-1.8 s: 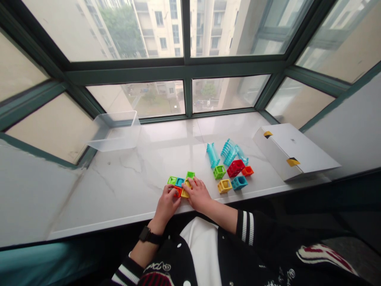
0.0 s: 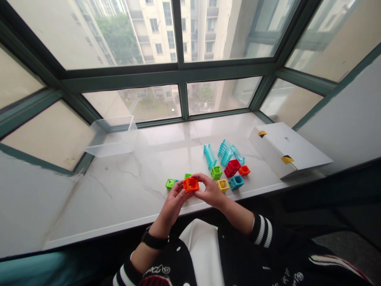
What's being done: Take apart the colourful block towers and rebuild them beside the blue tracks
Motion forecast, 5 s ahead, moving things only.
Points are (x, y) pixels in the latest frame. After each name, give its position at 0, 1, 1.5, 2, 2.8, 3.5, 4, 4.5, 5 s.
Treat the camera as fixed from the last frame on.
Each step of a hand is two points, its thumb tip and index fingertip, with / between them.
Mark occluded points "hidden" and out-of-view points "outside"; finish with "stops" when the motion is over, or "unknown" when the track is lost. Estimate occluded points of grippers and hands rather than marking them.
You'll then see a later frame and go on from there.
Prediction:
orange cube block: (190, 185) (203, 177) (230, 170) (238, 168) (247, 167) stops
left hand: (185, 189)/(186, 182) (200, 182)/(198, 174) (196, 182)/(193, 173) stops
right hand: (193, 192)/(191, 179) (200, 184)/(202, 167) (224, 178)/(231, 161) unknown

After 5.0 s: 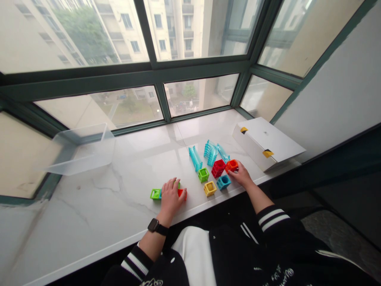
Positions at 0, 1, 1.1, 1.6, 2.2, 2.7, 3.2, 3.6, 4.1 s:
green cube block: (155, 194) (155, 194) (155, 194) (155, 194) (158, 195) (156, 197) (142, 203) (148, 200) (169, 195)
left hand: (183, 189)/(180, 180) (184, 189)/(181, 180) (184, 189)/(181, 180) (168, 185)/(168, 177) (159, 200)/(161, 191) (159, 200)/(160, 192) (141, 201)/(138, 197) (140, 201)/(141, 195) (159, 196)/(165, 187)
right hand: (228, 170)/(232, 160) (234, 172)/(241, 157) (238, 170)/(244, 156) (204, 183)/(197, 178) (176, 211)/(167, 197) (176, 211)/(168, 197) (177, 211)/(168, 197) (176, 214)/(167, 194) (172, 206)/(169, 190)

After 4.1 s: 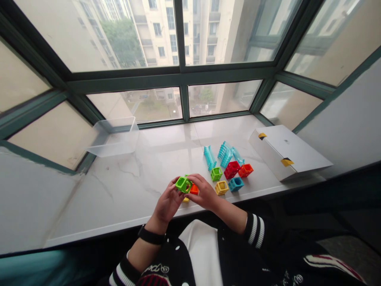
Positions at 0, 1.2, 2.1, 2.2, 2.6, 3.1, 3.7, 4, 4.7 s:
green cube block: (183, 185) (207, 183) (219, 168) stops
left hand: (175, 185)/(180, 178) (201, 180)/(203, 178) (214, 180)/(213, 171) stops
right hand: (186, 195)/(184, 180) (213, 187)/(207, 174) (226, 170)/(220, 163) (224, 171)/(219, 163) (221, 171)/(217, 165) stops

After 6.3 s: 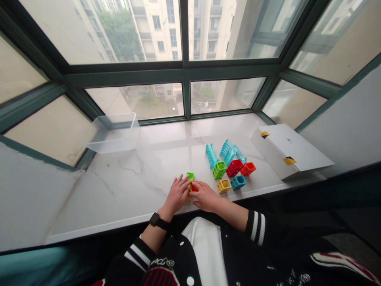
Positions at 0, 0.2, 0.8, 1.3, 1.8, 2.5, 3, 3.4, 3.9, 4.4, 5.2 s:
yellow cube block: (189, 195) (190, 196) (192, 198) (201, 184) (198, 183) (199, 184) (199, 184) (200, 184) (217, 182) (240, 180) (231, 180)
left hand: (186, 188)/(193, 181) (189, 188)/(194, 180) (189, 188)/(193, 180) (186, 188)/(189, 179) (196, 188)/(193, 179) (192, 185)/(198, 181) (199, 191)/(193, 182) (199, 191)/(193, 182) (214, 190)/(212, 179) (222, 194)/(220, 181) (223, 192)/(220, 184)
right hand: (193, 203)/(188, 195) (194, 200)/(188, 195) (195, 201)/(195, 201) (205, 186)/(207, 187) (201, 191)/(203, 181) (199, 193)/(198, 180) (201, 191)/(198, 179) (203, 191)/(201, 174) (220, 188)/(215, 176) (242, 185)/(239, 174) (235, 185)/(230, 175)

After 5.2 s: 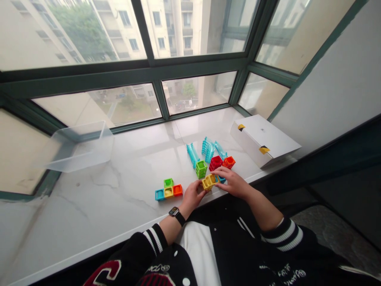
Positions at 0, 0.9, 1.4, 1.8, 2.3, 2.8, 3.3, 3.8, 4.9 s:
yellow cube block: (211, 180) (206, 182) (206, 183) (206, 183) (206, 183) (205, 184) (203, 186) (198, 187) (198, 187)
left hand: (208, 191)/(204, 183) (207, 191)/(205, 185) (207, 191)/(205, 183) (207, 191)/(205, 183) (205, 193)/(204, 182) (167, 186)/(168, 182) (161, 191)/(163, 186) (166, 193)/(165, 186) (167, 195)/(167, 186)
right hand: (216, 184)/(210, 174) (211, 184)/(205, 175) (211, 184)/(205, 175) (211, 183)/(205, 176) (211, 184)/(205, 175) (212, 184)/(205, 175) (212, 183)/(206, 174) (207, 173)/(200, 169) (205, 173)/(197, 168)

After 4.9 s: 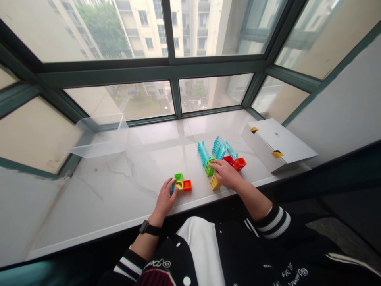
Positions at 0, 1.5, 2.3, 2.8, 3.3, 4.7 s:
orange cube block: (187, 185) (188, 189) (193, 175) (194, 179) (195, 182) (245, 160)
left hand: (176, 188)/(176, 180) (184, 179)/(185, 176) (182, 178)/(183, 175) (183, 179)/(185, 174) (196, 190)/(189, 177) (188, 181)/(186, 174)
right hand: (216, 171)/(207, 166) (191, 190)/(187, 188) (198, 178)/(194, 168) (198, 185)/(196, 169) (201, 188)/(199, 166) (246, 165)/(248, 152)

